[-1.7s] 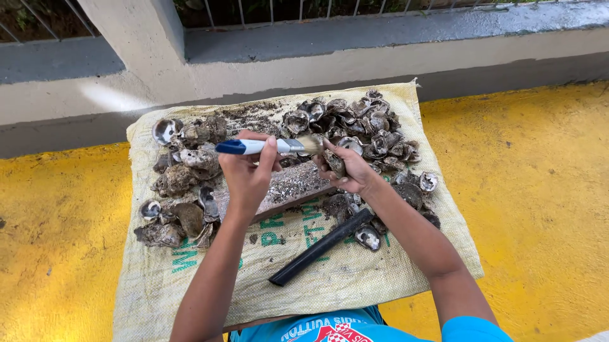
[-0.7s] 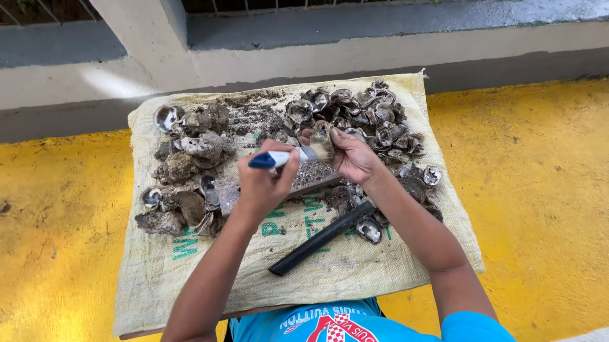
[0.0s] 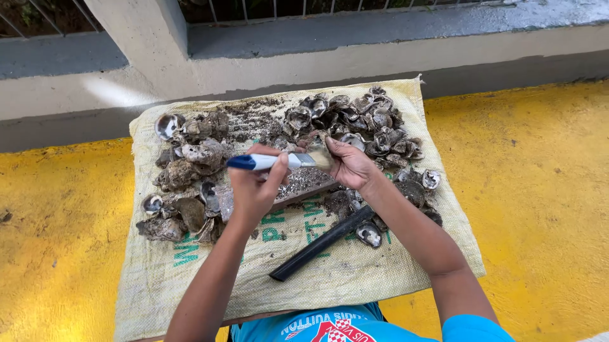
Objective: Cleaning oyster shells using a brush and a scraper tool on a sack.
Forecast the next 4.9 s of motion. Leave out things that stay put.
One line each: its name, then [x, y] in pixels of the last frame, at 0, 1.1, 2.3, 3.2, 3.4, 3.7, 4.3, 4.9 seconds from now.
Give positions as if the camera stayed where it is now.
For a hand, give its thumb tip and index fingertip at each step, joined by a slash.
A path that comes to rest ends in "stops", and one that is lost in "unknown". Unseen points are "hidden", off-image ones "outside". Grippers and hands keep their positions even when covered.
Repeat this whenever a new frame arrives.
paintbrush with white and blue handle: [280, 161] [285, 168] [271, 157] [305, 163] [309, 168] [300, 161] [281, 156] [271, 153]
brown oyster shell: [321, 152] [333, 164] [319, 163] [324, 149] [328, 152] [324, 155] stops
left hand: [284, 157]/[287, 159] [291, 166]/[291, 165] [280, 151]/[277, 153] [315, 162]/[309, 160] [318, 168]/[313, 165] [312, 159]/[305, 157] [290, 150]/[283, 151] [278, 146]/[276, 147]
right hand: [332, 137]/[317, 139] [323, 145]/[315, 153] [325, 141]/[312, 155] [342, 125]/[315, 134] [358, 125]/[314, 136] [359, 133]/[314, 138] [336, 128]/[305, 139] [346, 127]/[323, 144]

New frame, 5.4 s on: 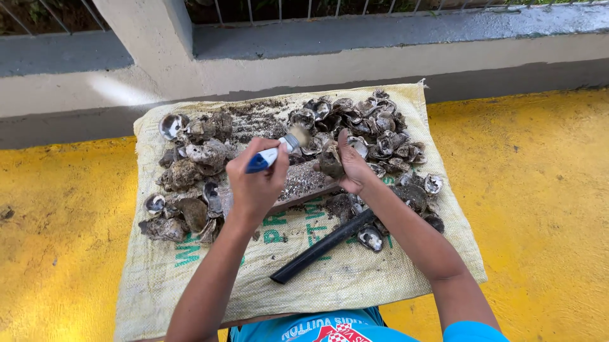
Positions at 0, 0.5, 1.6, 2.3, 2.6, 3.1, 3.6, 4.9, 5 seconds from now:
paintbrush with white and blue handle: [277, 150] [301, 171] [278, 151] [272, 148] [270, 152] [294, 181] [275, 173] [135, 204] [134, 211]
brown oyster shell: [330, 161] [327, 155] [331, 169] [311, 154] [314, 157] [321, 151] [317, 159] [193, 192] [193, 192]
left hand: [284, 146]/[281, 146] [310, 170]/[306, 167] [285, 145]/[283, 146] [279, 144]/[275, 146] [276, 147]/[272, 146] [302, 182]/[301, 176] [285, 171]/[282, 167] [142, 193]/[136, 195] [140, 202]/[136, 206]
right hand: [346, 131]/[328, 148] [346, 130]/[326, 140] [334, 137]/[322, 154] [320, 169]/[314, 142] [317, 179]/[312, 138] [320, 172]/[320, 134] [318, 180]/[315, 143] [210, 213]/[185, 184] [218, 214]/[192, 183]

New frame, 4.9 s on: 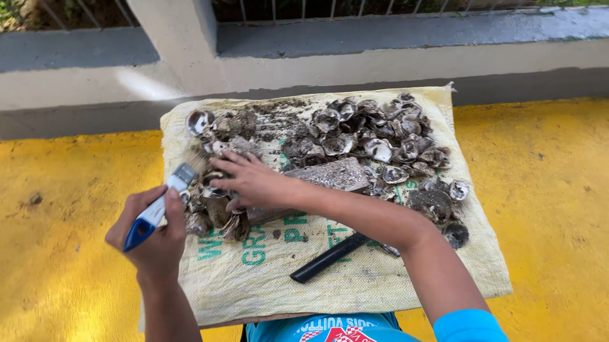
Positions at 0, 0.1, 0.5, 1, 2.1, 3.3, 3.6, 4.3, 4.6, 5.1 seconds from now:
paintbrush with white and blue handle: [164, 199] [163, 206] [266, 198] [273, 192] stops
black scraper rod: [338, 253] [338, 253] [338, 253] [338, 253] [311, 214] [332, 176] [337, 185] [346, 183] [338, 184] [337, 185]
gray oyster shell with white interior: [379, 150] [379, 150] [379, 150] [379, 150] [379, 150] [366, 150] [365, 150] [372, 144] [371, 154] [376, 156]
left hand: [170, 188]/[164, 191] [167, 197]/[162, 202] [256, 213]/[272, 196] [289, 246]/[304, 225] [301, 254]/[292, 227] [323, 220]/[312, 189] [325, 223]/[315, 192] [332, 225]/[322, 198] [327, 220]/[321, 194] [318, 227]/[311, 196]
right hand: [231, 210]/[207, 181] [239, 211]/[214, 180] [373, 132]/[370, 109] [379, 112]/[380, 98] [393, 129]/[387, 128] [374, 141]/[368, 135] [373, 141]/[366, 136] [372, 140]/[367, 132] [382, 160]/[368, 135] [386, 153]/[384, 145]

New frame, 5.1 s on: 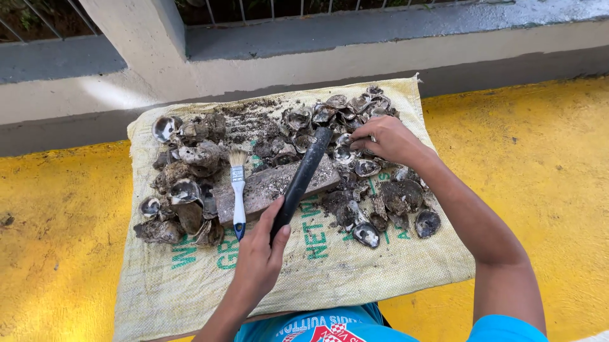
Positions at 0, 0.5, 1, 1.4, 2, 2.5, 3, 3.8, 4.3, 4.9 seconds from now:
paintbrush with white and blue handle: [238, 192] [238, 192] [238, 192] [238, 192] [238, 192] [238, 192] [238, 192] [231, 155] [287, 157] [293, 162]
black scraper rod: [300, 183] [307, 188] [309, 192] [307, 192] [286, 180] [315, 194] [312, 257] stops
gray oyster shell with white interior: [344, 152] [342, 156] [342, 157] [342, 158] [340, 159] [342, 150] [345, 136] [305, 143] [314, 140] [317, 137]
left hand: [286, 226]/[278, 196] [296, 229]/[287, 202] [298, 230]/[289, 203] [300, 231]/[289, 203] [293, 229]/[279, 203] [307, 234]/[297, 208] [277, 260]/[290, 231] [222, 167]/[211, 158] [298, 158]/[293, 149] [304, 166]/[300, 162]
right hand: [354, 148]/[353, 140] [356, 150]/[350, 143] [353, 153]/[348, 148] [353, 152]/[348, 147] [353, 154]/[348, 148] [352, 153]/[346, 148] [361, 122]/[356, 129] [320, 167]/[307, 130] [310, 165]/[316, 118] [313, 159]/[320, 115]

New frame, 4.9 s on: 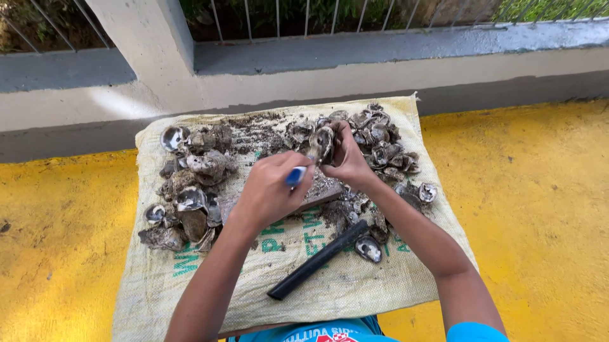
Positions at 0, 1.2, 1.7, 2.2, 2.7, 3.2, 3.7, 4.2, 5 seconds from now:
paintbrush with white and blue handle: [304, 166] [303, 156] [298, 155] [313, 162] [297, 144] [303, 140] [284, 140] [300, 154] [306, 155]
left hand: [313, 170]/[309, 166] [312, 161]/[307, 153] [308, 155]/[302, 151] [322, 163]/[317, 156] [307, 144]/[303, 139] [315, 136]/[311, 136] [294, 132]/[293, 135] [312, 148]/[305, 149] [318, 149]/[313, 152]
right hand: [320, 165]/[328, 123] [321, 167]/[321, 124] [318, 158]/[320, 129] [354, 125]/[333, 122] [349, 127]/[331, 123] [319, 166]/[322, 132] [323, 176]/[323, 126] [323, 165]/[332, 140] [356, 135]/[354, 130]

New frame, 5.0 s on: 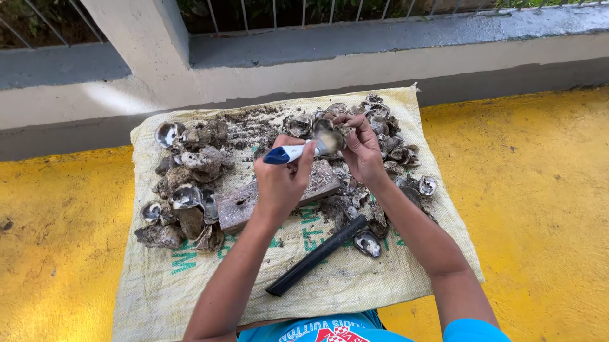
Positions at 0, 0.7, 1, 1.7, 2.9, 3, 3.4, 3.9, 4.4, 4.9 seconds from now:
paintbrush with white and blue handle: [301, 150] [287, 143] [284, 143] [288, 141] [310, 151] [293, 139] [293, 142] [258, 126] [302, 161] [312, 165]
gray oyster shell with white interior: [330, 138] [328, 138] [327, 141] [325, 142] [328, 138] [327, 140] [329, 141] [323, 134] [333, 127] [330, 125]
left hand: [312, 144]/[308, 147] [299, 138]/[291, 141] [294, 136]/[291, 140] [297, 136]/[292, 139] [323, 150]/[312, 150] [306, 134]/[294, 136] [305, 137]/[302, 140] [270, 123]/[267, 116] [304, 175]/[312, 155] [316, 177]/[319, 164]
right hand: [352, 128]/[350, 123] [352, 129]/[347, 124] [352, 127]/[346, 124] [351, 128]/[346, 126] [322, 156]/[322, 139] [320, 157]/[320, 138] [321, 155]/[322, 132] [331, 150]/[329, 125] [352, 127]/[347, 117] [348, 126]/[343, 119]

